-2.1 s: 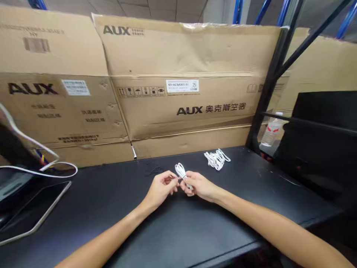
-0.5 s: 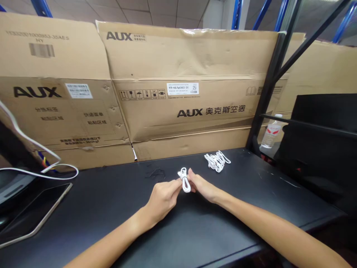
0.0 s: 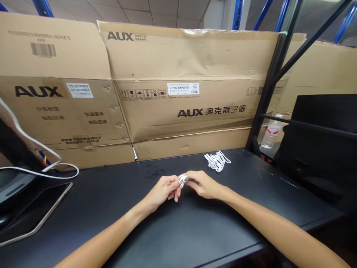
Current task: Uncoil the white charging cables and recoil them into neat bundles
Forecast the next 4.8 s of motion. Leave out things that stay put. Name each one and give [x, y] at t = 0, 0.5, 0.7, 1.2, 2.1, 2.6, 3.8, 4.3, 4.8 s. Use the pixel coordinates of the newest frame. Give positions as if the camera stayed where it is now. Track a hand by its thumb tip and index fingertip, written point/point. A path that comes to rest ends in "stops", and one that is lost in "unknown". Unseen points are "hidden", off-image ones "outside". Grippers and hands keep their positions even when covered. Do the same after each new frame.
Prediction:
white charging cable: [183, 179] [186, 179] [187, 179] [184, 179] [211, 157] [210, 158] [210, 158] [211, 157] [187, 176]
white charging cable: [211, 159] [211, 159] [211, 159] [211, 159] [211, 159] [211, 159] [211, 159] [214, 154] [184, 166]
black twist tie: [183, 179] [183, 181] [183, 179] [180, 182] [166, 170] hidden hidden hidden hidden
left hand: [183, 179]/[181, 190] [182, 183]/[184, 185] [178, 185]/[181, 183] [179, 185]/[181, 187] [163, 173]/[164, 171] [182, 200]/[186, 181] [183, 199]/[186, 179] [182, 192]/[183, 184] [181, 192]/[180, 173]
right hand: [187, 182]/[180, 184] [183, 182]/[183, 182] [184, 181]/[185, 184] [184, 185]/[185, 186] [209, 163]/[206, 159] [195, 197]/[191, 176] unknown

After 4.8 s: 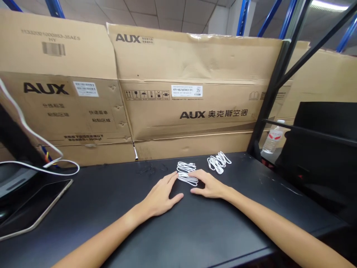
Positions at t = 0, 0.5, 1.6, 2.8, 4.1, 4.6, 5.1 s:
white charging cable: [187, 178] [187, 179] [190, 172] [185, 177] [184, 184] [189, 187] [184, 189]
white charging cable: [186, 167] [199, 158] stops
left hand: [182, 194]/[181, 174] [182, 195]/[185, 177] [178, 193]/[176, 174] [182, 185]/[183, 180] [162, 163]/[156, 175] [167, 166]/[166, 170] [175, 173]/[173, 175]
right hand: [193, 191]/[188, 174] [197, 180]/[198, 165] [196, 186]/[197, 167] [194, 173]/[196, 176] [216, 159]/[216, 156] [204, 165]/[201, 169] [197, 178]/[194, 175]

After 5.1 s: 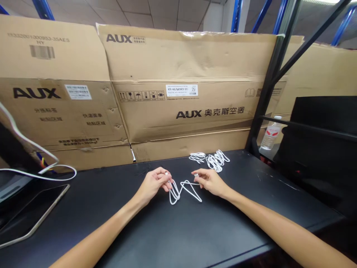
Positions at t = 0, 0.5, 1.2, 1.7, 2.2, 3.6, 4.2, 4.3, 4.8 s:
white charging cable: [182, 190] [184, 182] [184, 191] [185, 193] [183, 192] [184, 193] [184, 186] [183, 184] [182, 183]
left hand: [172, 175]/[171, 176] [180, 187]/[184, 186] [179, 182]/[180, 189] [178, 181]/[178, 188] [179, 180]/[177, 186] [176, 176]/[178, 181] [176, 185]/[170, 192] [176, 182]/[170, 190] [152, 168]/[154, 169]
right hand: [194, 178]/[191, 176] [194, 181]/[191, 182] [193, 179]/[192, 181] [193, 180]/[194, 181] [193, 177]/[194, 178] [191, 178]/[198, 179] [192, 181]/[195, 179] [191, 181]/[196, 179] [211, 159]/[211, 163]

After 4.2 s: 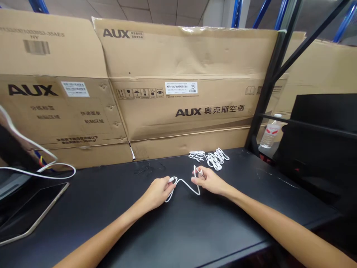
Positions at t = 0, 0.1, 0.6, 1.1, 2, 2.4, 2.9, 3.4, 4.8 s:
white charging cable: [183, 184] [183, 182] [181, 181] [181, 173] [190, 188] [186, 166] [188, 173] [186, 180] [189, 181]
left hand: [176, 183]/[169, 190] [175, 180]/[169, 188] [152, 166]/[153, 167] [142, 162]/[141, 166] [167, 183]/[163, 182] [164, 171]/[159, 178] [167, 171]/[166, 178] [182, 178]/[183, 181] [187, 188]/[184, 187]
right hand: [191, 179]/[195, 177] [191, 179]/[196, 177] [210, 157]/[210, 161] [224, 150]/[223, 154] [212, 175]/[214, 170] [212, 162]/[221, 165] [208, 159]/[212, 164] [188, 180]/[193, 175] [185, 189]/[187, 193]

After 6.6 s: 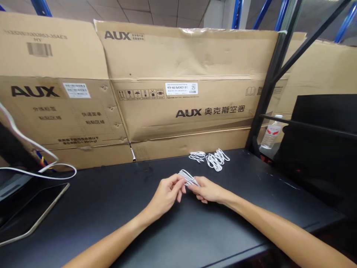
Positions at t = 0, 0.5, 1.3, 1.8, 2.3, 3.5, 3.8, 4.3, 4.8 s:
left hand: [185, 180]/[185, 188] [189, 185]/[193, 185] [189, 185]/[189, 193] [190, 188]/[189, 190] [188, 184]/[191, 185] [186, 185]/[185, 201] [187, 184]/[189, 196] [187, 186]/[190, 191] [186, 190]/[189, 193]
right hand: [186, 186]/[191, 189] [189, 184]/[193, 188] [187, 186]/[192, 192] [192, 173]/[194, 185] [190, 178]/[192, 191] [189, 184]/[191, 187] stops

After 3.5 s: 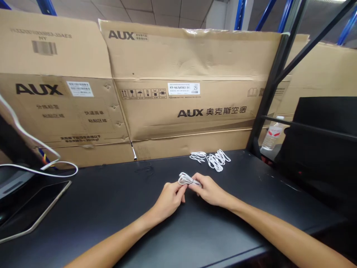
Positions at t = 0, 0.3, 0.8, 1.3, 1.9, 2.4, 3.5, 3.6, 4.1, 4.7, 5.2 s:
black twist tie: [189, 183] [191, 181] [190, 183] [189, 184] [187, 181] [185, 179] [188, 184] [188, 182] [188, 182] [189, 184] [186, 176]
left hand: [188, 185]/[186, 200] [189, 184]/[190, 196] [189, 185]/[192, 191] [187, 190]/[190, 192] [187, 185]/[189, 192] [184, 182]/[185, 189] [187, 184]/[187, 192] [187, 183]/[187, 191] [186, 180]/[187, 191] [186, 185]/[185, 193] [182, 177]/[182, 178]
right hand: [190, 184]/[193, 186] [191, 184]/[194, 190] [190, 184]/[192, 192] [191, 186]/[193, 190] [192, 189]/[189, 175] [188, 195]/[188, 205] [190, 185]/[187, 188] [190, 184]/[189, 189] [190, 182]/[186, 183] [190, 181]/[194, 190] [193, 178]/[191, 170]

